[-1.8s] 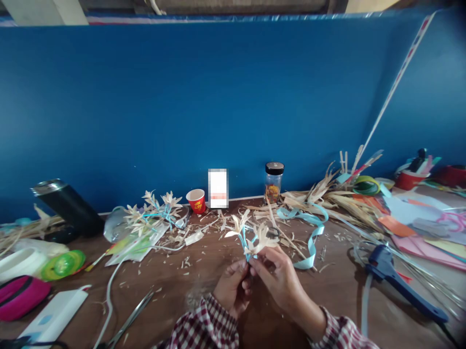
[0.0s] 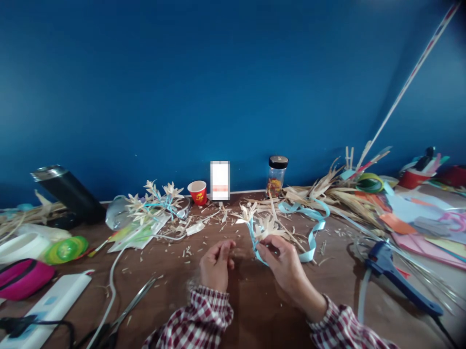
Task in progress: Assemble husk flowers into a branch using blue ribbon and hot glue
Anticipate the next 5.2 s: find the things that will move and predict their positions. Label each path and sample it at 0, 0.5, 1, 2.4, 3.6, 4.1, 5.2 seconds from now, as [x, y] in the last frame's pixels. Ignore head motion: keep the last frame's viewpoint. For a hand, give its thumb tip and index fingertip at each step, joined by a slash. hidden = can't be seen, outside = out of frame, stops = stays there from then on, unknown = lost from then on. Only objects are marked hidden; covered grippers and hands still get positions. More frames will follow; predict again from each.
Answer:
husk flower branch with blue-wrapped stems: [256, 233] [251, 234] [248, 237] [248, 237] [250, 235] [243, 238] [243, 238]
left hand: [230, 241]/[232, 243] [252, 256]/[254, 246] [251, 255]/[257, 257] [249, 256]/[256, 258] [249, 254]/[246, 254] stops
right hand: [258, 245]/[258, 249] [255, 248]/[255, 253] [252, 252]/[251, 255] [252, 253]/[251, 258] [254, 246]/[253, 252] [247, 256]/[242, 251] [249, 255]/[246, 254]

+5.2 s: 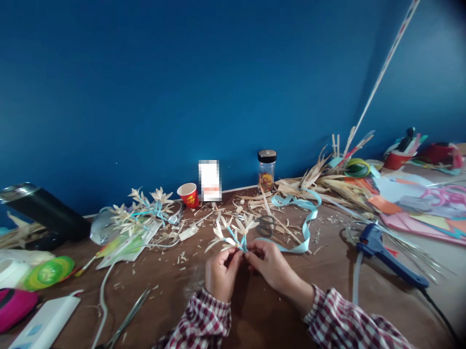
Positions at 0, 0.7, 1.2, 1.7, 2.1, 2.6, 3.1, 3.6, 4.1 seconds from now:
husk flower branch with blue-wrapped stems: [237, 238] [238, 237] [240, 236] [242, 238] [244, 229] [238, 242] [242, 236] stops
left hand: [240, 252]/[242, 250] [241, 251]/[245, 251] [242, 253]/[249, 249] [242, 258]/[250, 249] [238, 244]/[241, 240] [236, 244]/[243, 247] stops
right hand: [244, 254]/[241, 253] [247, 252]/[244, 253] [249, 253]/[247, 256] [248, 257]/[247, 258] [248, 243]/[245, 240] [243, 253]/[243, 247] [247, 249]/[248, 243] [246, 251]/[246, 249] [249, 253]/[246, 257]

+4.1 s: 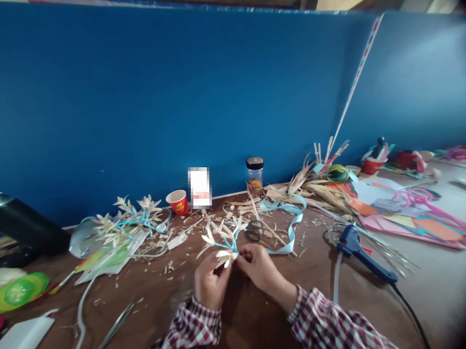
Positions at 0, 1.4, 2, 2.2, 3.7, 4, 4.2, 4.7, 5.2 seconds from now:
husk flower branch with blue-wrapped stems: [227, 243] [229, 245] [236, 231] [238, 229] [200, 230] [205, 233] [207, 233] [215, 232] [218, 236]
left hand: [229, 259]/[232, 253] [233, 259]/[236, 253] [222, 255]/[217, 243] [226, 264]/[224, 257] [211, 251]/[211, 245] [216, 253]/[216, 249] [216, 252]/[216, 249] [219, 253]/[217, 249] [220, 257]/[220, 253]
right hand: [237, 259]/[234, 263] [240, 260]/[240, 268] [238, 246]/[240, 255] [239, 243]/[239, 254] unknown

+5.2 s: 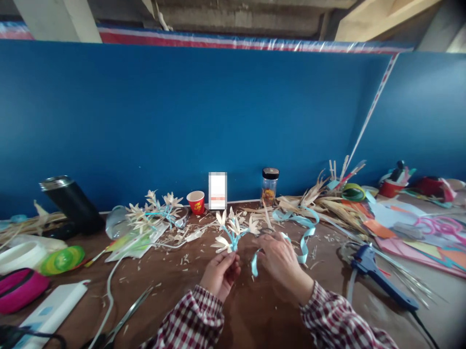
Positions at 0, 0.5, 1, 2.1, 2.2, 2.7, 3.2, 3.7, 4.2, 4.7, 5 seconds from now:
husk flower branch with blue-wrapped stems: [234, 236] [233, 236] [234, 235] [241, 243] [242, 243] [237, 244] [237, 245] [238, 244] stops
left hand: [234, 255]/[234, 251] [235, 255]/[235, 252] [238, 254]/[233, 253] [243, 258]/[238, 252] [243, 259]/[237, 251] [245, 261]/[241, 254] [247, 262]/[243, 255] [243, 258]/[240, 253] [243, 258]/[237, 254] [242, 256]/[239, 256] [245, 257]/[240, 258]
right hand: [260, 251]/[255, 247] [257, 257]/[249, 255] [262, 259]/[252, 257] [254, 251]/[252, 257] [253, 250]/[250, 257] [249, 252]/[247, 261] [247, 255]/[245, 261] [249, 256]/[248, 264] [250, 255]/[248, 260] [253, 253]/[250, 258] [253, 255]/[251, 264]

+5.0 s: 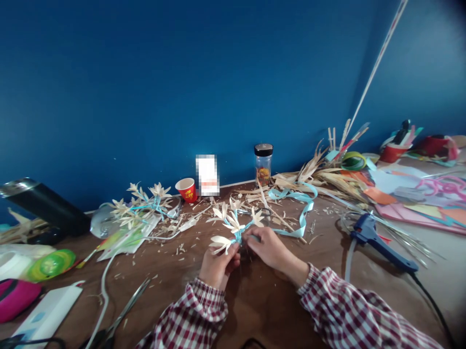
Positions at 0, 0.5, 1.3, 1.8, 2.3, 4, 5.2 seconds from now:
left hand: [239, 242]/[235, 243] [237, 242]/[230, 236] [237, 240]/[236, 242] [236, 240]/[237, 240] [239, 242]/[238, 242] [240, 242]/[241, 248] [237, 242]/[235, 254]
right hand: [248, 239]/[246, 248] [242, 240]/[242, 248] [241, 240]/[239, 246] [241, 237]/[240, 244] [239, 240]/[236, 243] [239, 243]/[240, 248] [240, 241]/[242, 246]

